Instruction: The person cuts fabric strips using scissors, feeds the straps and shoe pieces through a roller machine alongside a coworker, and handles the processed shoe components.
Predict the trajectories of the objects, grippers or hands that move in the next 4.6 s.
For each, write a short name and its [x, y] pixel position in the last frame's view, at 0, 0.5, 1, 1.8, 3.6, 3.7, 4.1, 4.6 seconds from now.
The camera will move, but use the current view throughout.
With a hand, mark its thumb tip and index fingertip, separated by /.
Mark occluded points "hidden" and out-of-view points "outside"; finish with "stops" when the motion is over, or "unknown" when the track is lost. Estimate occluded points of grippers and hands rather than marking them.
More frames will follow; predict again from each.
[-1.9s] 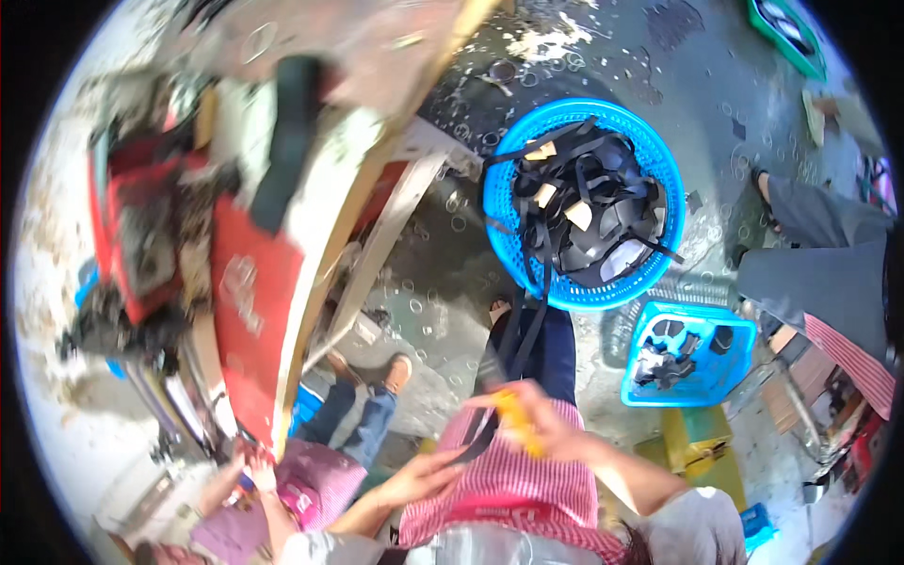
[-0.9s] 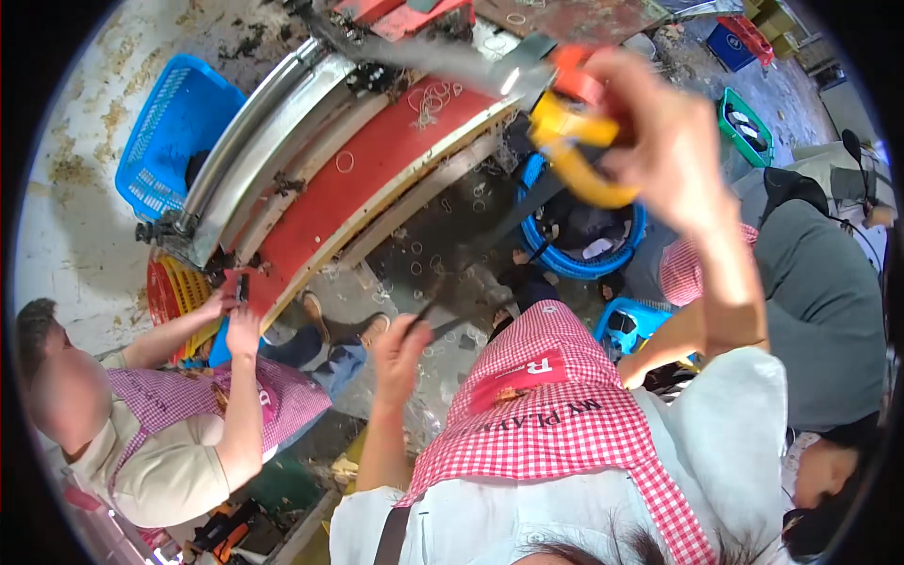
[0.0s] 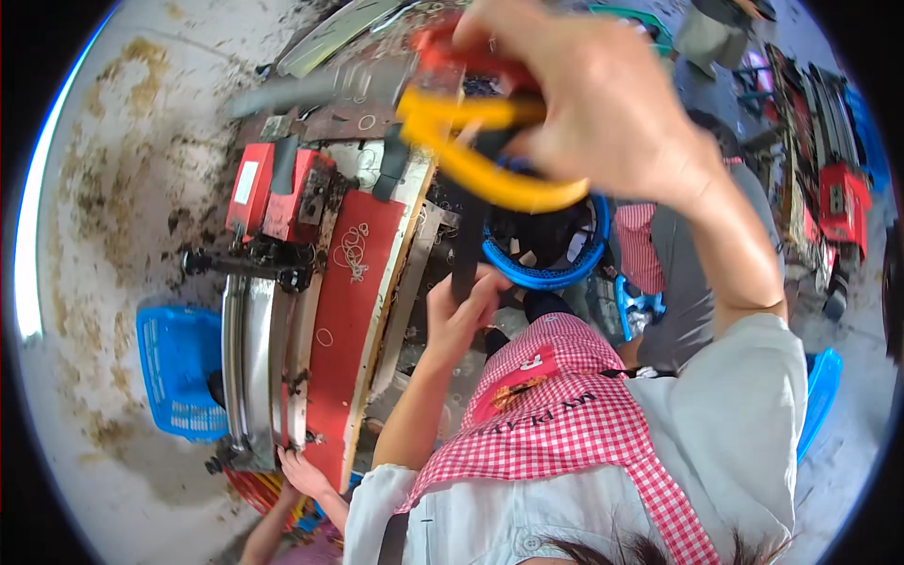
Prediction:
scissors with red and yellow handles: [438, 106] [541, 181] [482, 372] [534, 324] hidden hidden hidden hidden
long black strap: [468, 240] [434, 258] [453, 351] [459, 329] [446, 495] [472, 508] [411, 464] [465, 469]
left hand: [485, 281]/[490, 281] [353, 301]/[375, 304] [434, 331]/[438, 327] [404, 317]/[410, 330] outside outside [378, 466]/[391, 461] [346, 458]/[317, 455]
right hand: [517, 122]/[480, 56] [548, 220]/[566, 194] [480, 401]/[470, 379] [534, 341]/[543, 318] [444, 322]/[437, 327] [468, 288]/[465, 293] [417, 454]/[391, 455] [470, 332]/[453, 333]

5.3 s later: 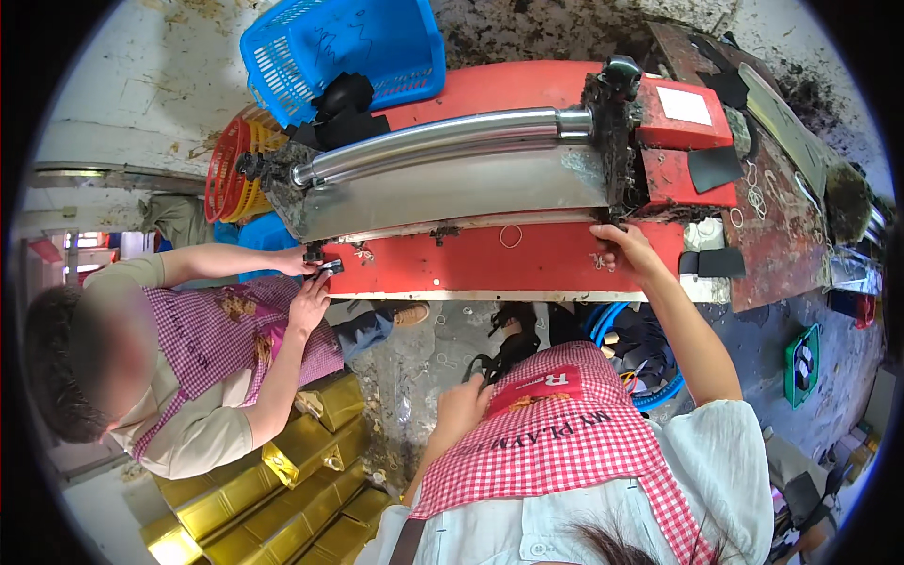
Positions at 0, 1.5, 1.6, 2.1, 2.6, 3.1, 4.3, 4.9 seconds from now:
long black strap: [494, 362] [462, 388] [466, 391] [473, 358] [522, 244] [503, 206] [486, 210] [484, 210]
left hand: [488, 388]/[476, 386] [434, 393]/[442, 392] [441, 398]/[448, 396] [464, 369]/[472, 360] [504, 178]/[510, 151] [498, 114]/[500, 108] [505, 106]/[506, 100] [486, 102]/[488, 95]
right hand: [594, 227]/[598, 240] [603, 277]/[632, 253] [611, 243]/[639, 219] [595, 240]/[622, 215] [521, 280]/[506, 289] [505, 225]/[486, 233] [482, 269]/[461, 286] [475, 267]/[456, 283]

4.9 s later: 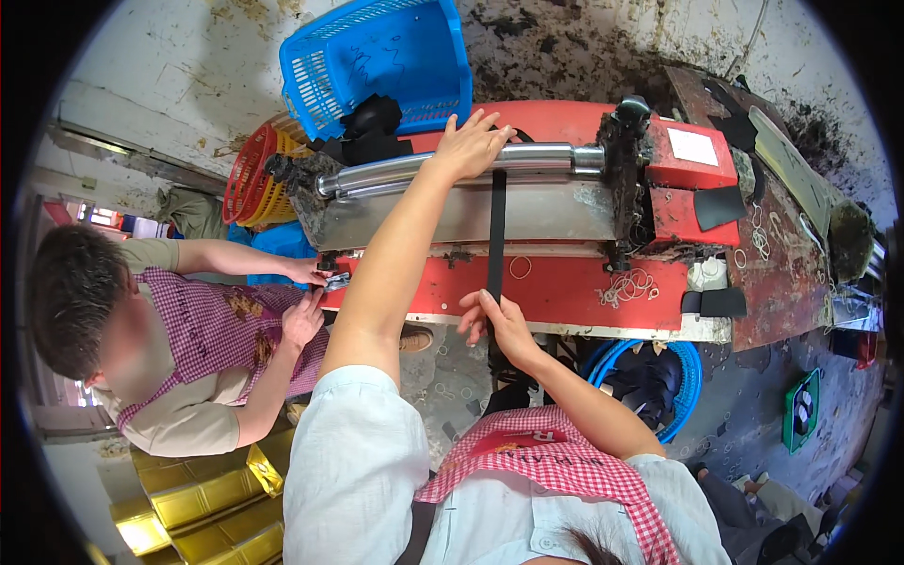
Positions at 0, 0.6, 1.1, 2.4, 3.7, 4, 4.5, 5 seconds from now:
long black strap: [497, 237] [494, 248] [499, 257] [496, 282] [508, 256] [502, 233] [497, 220] [472, 97]
left hand: [508, 134]/[509, 129] [488, 301]/[511, 313] [487, 330]/[508, 341] [476, 393]/[495, 405] [498, 337]/[518, 350] [479, 287]/[501, 298] [489, 266]/[508, 273] [484, 358]/[497, 362]
right hand: [484, 291]/[464, 307] [509, 376]/[510, 354] [616, 252]/[630, 238] [519, 211]/[522, 213] [480, 143]/[506, 146] [482, 137]/[501, 135] [474, 128]/[487, 135] [452, 48]/[450, 36]

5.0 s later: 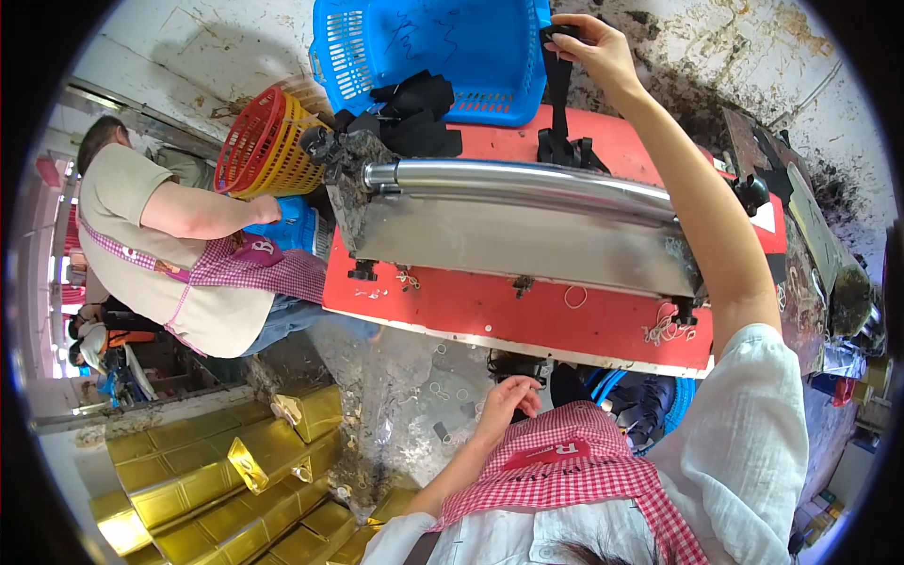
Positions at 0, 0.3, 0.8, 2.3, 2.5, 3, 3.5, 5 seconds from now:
long black strap: [559, 99] [561, 130] hidden hidden [567, 135] stops
long black strap: [511, 367] [511, 367] [511, 367] [538, 432] [541, 416] [579, 259] [570, 251] [531, 301]
left hand: [524, 381]/[535, 385] [510, 412]/[518, 414] [484, 426]/[490, 427] [532, 448]/[534, 419] [544, 443]/[552, 438] [607, 171]/[589, 165] [608, 168]/[585, 170] [574, 131]/[571, 120]
right hand: [554, 39]/[551, 25] [580, 104]/[591, 102] [552, 429]/[552, 427] [550, 450]/[554, 440] [549, 463]/[563, 419] [577, 276]/[551, 277] [572, 259]/[544, 263] [506, 407]/[483, 414]

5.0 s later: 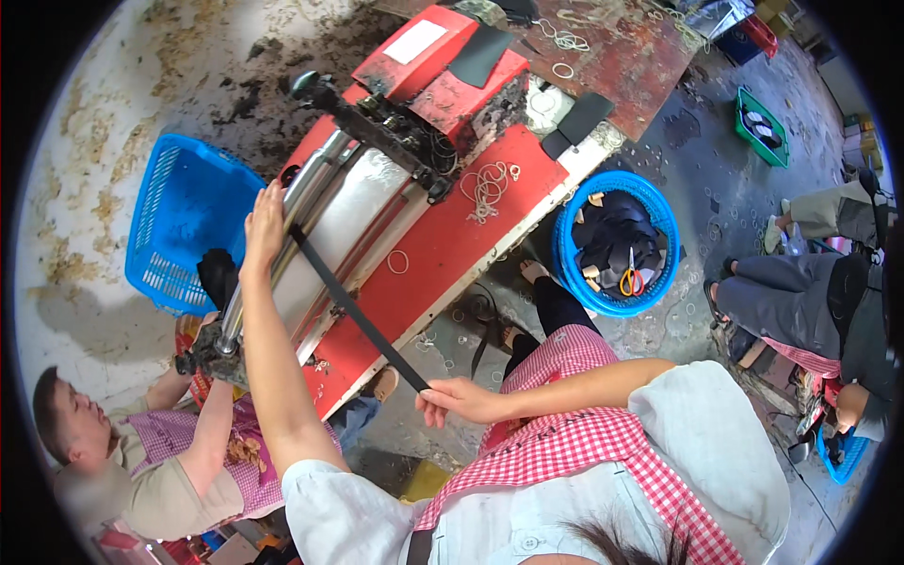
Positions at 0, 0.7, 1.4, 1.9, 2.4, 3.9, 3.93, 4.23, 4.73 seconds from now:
long black strap: [281, 196] [281, 196] [281, 196] [281, 196] [281, 196] [281, 196] [281, 196] [310, 203] [224, 142]
long black strap: [360, 314] [367, 305] [385, 310] [362, 300] [366, 290] [391, 275] [391, 275] [409, 273] [286, 143]
left hand: [274, 194]/[278, 182] [395, 371]/[418, 362] [429, 398]/[459, 393] [427, 381]/[457, 373] [438, 377]/[470, 369] [420, 345]/[445, 346] [419, 344]/[445, 344] [423, 329]/[454, 329] [384, 321]/[411, 310]
right hand: [423, 392]/[422, 409] [488, 413]/[495, 418] [512, 391]/[497, 384] [444, 269]/[443, 279] [390, 328]/[397, 348] [327, 156]/[295, 175] [332, 160]/[295, 184] [351, 171]/[318, 195] [239, 118]/[237, 127]

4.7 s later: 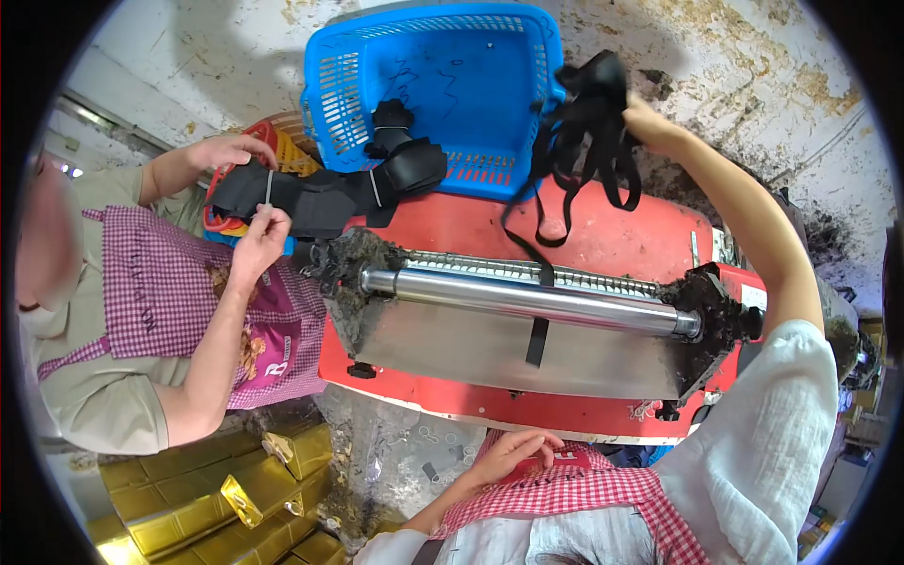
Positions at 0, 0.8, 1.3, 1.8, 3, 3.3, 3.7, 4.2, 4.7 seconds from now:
long black strap: [590, 127] hidden hidden [768, 497] [682, 441] stops
long black strap: [572, 162] [772, 402] [805, 535] [743, 481] [682, 441] stops
round blue plastic basket: [624, 451] [624, 451] [624, 451] [624, 451] [622, 460] [645, 481] [687, 449] [677, 426] [679, 433]
banded bundle of black shoe pieces: hidden hidden hidden hidden hidden hidden [594, 468] [594, 468] [570, 469]
left hand: [535, 440]/[555, 447] [714, 297]/[720, 200] unknown
right hand: [604, 118]/[590, 117] [757, 228]/[750, 222] [815, 489]/[816, 473] outside/[775, 560] [569, 487]/[571, 493] [594, 506]/[594, 511] [670, 478]/[667, 479] [602, 460]/[603, 462] [579, 480]/[577, 478]

